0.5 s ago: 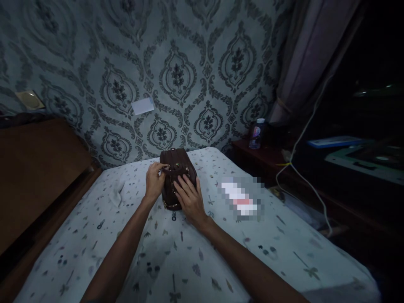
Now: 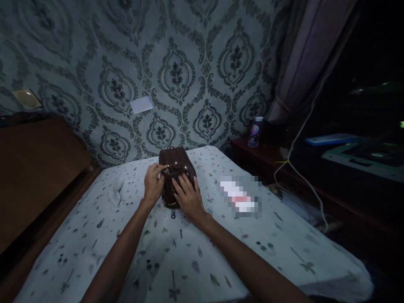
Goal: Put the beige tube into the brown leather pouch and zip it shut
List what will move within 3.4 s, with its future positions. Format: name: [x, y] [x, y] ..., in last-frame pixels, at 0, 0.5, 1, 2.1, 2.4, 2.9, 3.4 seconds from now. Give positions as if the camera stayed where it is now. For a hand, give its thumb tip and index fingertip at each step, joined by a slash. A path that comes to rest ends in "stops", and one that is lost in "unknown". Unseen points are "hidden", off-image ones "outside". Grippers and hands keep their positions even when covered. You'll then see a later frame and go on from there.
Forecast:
left hand: [166, 169]/[170, 167] [165, 163]/[168, 166] [166, 172]/[171, 174] [168, 178]/[172, 179] [168, 180]/[172, 181] [167, 179]/[170, 181] [169, 184]/[171, 186]

